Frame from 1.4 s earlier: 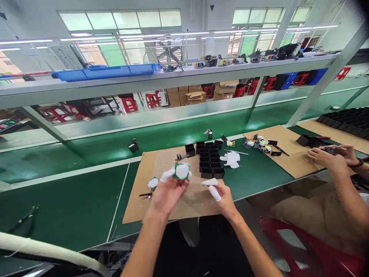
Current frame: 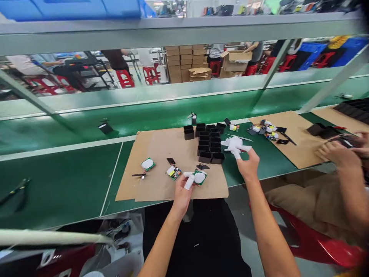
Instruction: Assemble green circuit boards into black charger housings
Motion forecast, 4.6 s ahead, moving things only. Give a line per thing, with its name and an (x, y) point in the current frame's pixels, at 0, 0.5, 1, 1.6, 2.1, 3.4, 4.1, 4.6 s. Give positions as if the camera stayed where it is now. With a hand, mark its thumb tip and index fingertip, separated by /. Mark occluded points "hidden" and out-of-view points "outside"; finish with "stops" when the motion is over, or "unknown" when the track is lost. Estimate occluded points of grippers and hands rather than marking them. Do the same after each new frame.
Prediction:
green circuit board with black cap: (199, 177) (139, 182) (114, 178) (119, 180) (118, 179) (121, 179) stops
white wiping cloth: (234, 144) (230, 145) (207, 155) (133, 192) (141, 185) (156, 183) (172, 191) (176, 191)
left hand: (194, 174)/(194, 175) (126, 184)/(130, 182) (100, 181)/(106, 182) (99, 184)/(110, 184) (99, 184)/(109, 184) (105, 181)/(112, 182) (108, 179)/(114, 181) (108, 179)/(114, 181)
right hand: (235, 151)/(235, 148) (237, 151)/(236, 148) (211, 164)/(214, 157) (142, 192)/(139, 195) (150, 191)/(147, 197) (166, 193)/(159, 196) (185, 197)/(178, 204) (187, 199)/(180, 205)

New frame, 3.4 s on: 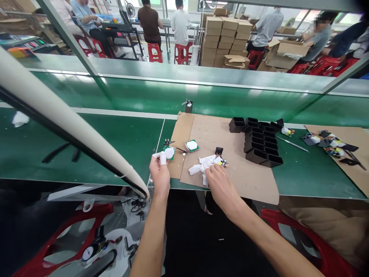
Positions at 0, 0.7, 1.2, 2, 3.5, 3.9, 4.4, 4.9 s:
white wiping cloth: (203, 167) (221, 180) (226, 181) (216, 182) (195, 163) (184, 163) (178, 171) (241, 166)
right hand: (216, 180)/(207, 180) (237, 190)/(230, 194) (241, 193)/(234, 196) (231, 196)/(222, 197) (200, 165)/(197, 168) (193, 168)/(185, 171) (187, 176)/(178, 178) (243, 166)/(243, 158)

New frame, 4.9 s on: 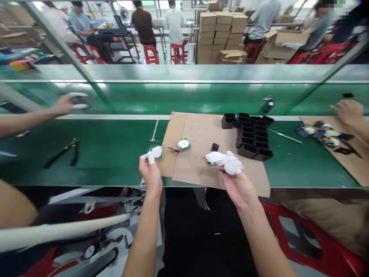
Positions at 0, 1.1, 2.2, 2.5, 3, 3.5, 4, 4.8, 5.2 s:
green circuit board with black cap: (156, 152) (168, 154) (223, 174) (248, 167) (257, 169) (251, 173) (256, 166) (279, 188) (307, 222)
white wiping cloth: (227, 162) (284, 153) stops
black charger housing: (229, 122) (229, 122) (229, 122) (229, 122) (229, 122) (220, 129) (221, 123) (239, 202) (247, 205)
left hand: (151, 151)/(152, 153) (168, 151)/(165, 152) (228, 187)/(223, 179) (233, 171)/(227, 163) (228, 124)/(230, 120) (225, 139)/(224, 134) (230, 122)/(225, 122) (255, 213)/(242, 191) (276, 232)/(256, 191)
right hand: (227, 161)/(228, 154) (297, 151)/(298, 145) (224, 185)/(222, 170) (244, 175)/(248, 162) (247, 172)/(257, 169) (243, 178)/(246, 166) (258, 164)/(250, 157) (284, 195)/(280, 178) (317, 252)/(312, 201)

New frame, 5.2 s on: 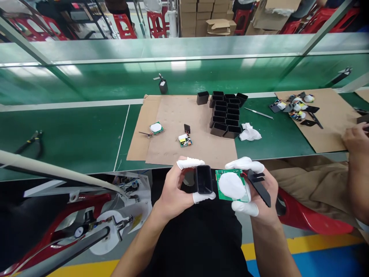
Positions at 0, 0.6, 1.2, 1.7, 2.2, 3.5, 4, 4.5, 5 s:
green circuit board with black cap: (232, 185) (238, 197) (210, 201) (205, 198) (200, 187) hidden hidden hidden hidden
black charger housing: (203, 179) (198, 191) (194, 196) (194, 194) (199, 188) (222, 189) (210, 173) (204, 167) (200, 169)
left hand: (213, 197)/(201, 165) (186, 195)/(199, 175) (191, 199)/(200, 181) (191, 195)/(199, 179) (191, 181)/(206, 177) (218, 202)/(217, 175) (213, 187)/(200, 165) (203, 175)/(197, 165) (200, 176)/(191, 167)
right hand: (233, 207)/(240, 168) (246, 227)/(242, 173) (209, 233)/(214, 180) (203, 222)/(206, 179) (203, 224)/(205, 165) (229, 178)/(226, 172) (223, 181)/(221, 160) (217, 165)/(209, 154) (208, 166)/(204, 159)

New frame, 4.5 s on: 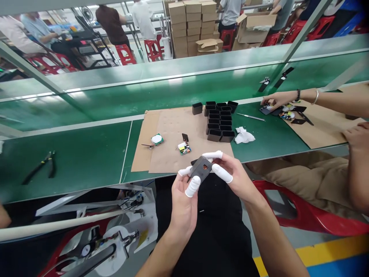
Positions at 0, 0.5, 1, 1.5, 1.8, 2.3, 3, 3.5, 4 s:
black charger housing: (201, 169) (198, 172) (182, 176) (150, 155) (150, 154) (151, 157) (151, 157) (152, 156) (155, 158)
left hand: (199, 175)/(194, 168) (196, 177)/(189, 170) (176, 173)/(174, 166) (153, 160)/(152, 156) (153, 160)/(152, 157) (153, 163)/(152, 160) (157, 161)/(146, 158) (155, 159)/(150, 155) (154, 158)/(155, 152)
right hand: (210, 166)/(204, 157) (203, 167)/(200, 162) (191, 171)/(186, 159) (199, 153)/(199, 148) stops

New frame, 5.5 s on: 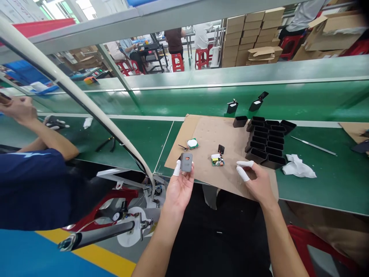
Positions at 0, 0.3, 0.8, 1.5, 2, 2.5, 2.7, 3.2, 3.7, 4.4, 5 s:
black charger housing: (187, 162) (187, 160) (189, 152) (178, 159) (170, 111) (184, 82) (137, 96) stops
green circuit board with black cap: (193, 143) (193, 143) (193, 143) (193, 143) (193, 143) (193, 143) (193, 143) (193, 143) (189, 143) (188, 146) (224, 184)
left hand: (178, 162)/(183, 159) (180, 162)/(183, 158) (191, 161)/(189, 157) (173, 160)/(177, 151) (176, 129)/(179, 128) (179, 99)/(175, 99) (182, 109)/(178, 108) (191, 151)/(190, 141) (190, 154)/(189, 145) (191, 143)/(188, 144) (215, 160)/(224, 180)
right hand: (239, 168)/(238, 164) (239, 168)/(238, 164) (239, 168)/(237, 163) (238, 169)/(237, 165) (237, 168)/(236, 163) (235, 165)/(234, 162) (233, 165)/(232, 162) (228, 174)/(228, 168) (230, 177)/(230, 170) (235, 174)/(235, 170) (220, 192)/(216, 175)

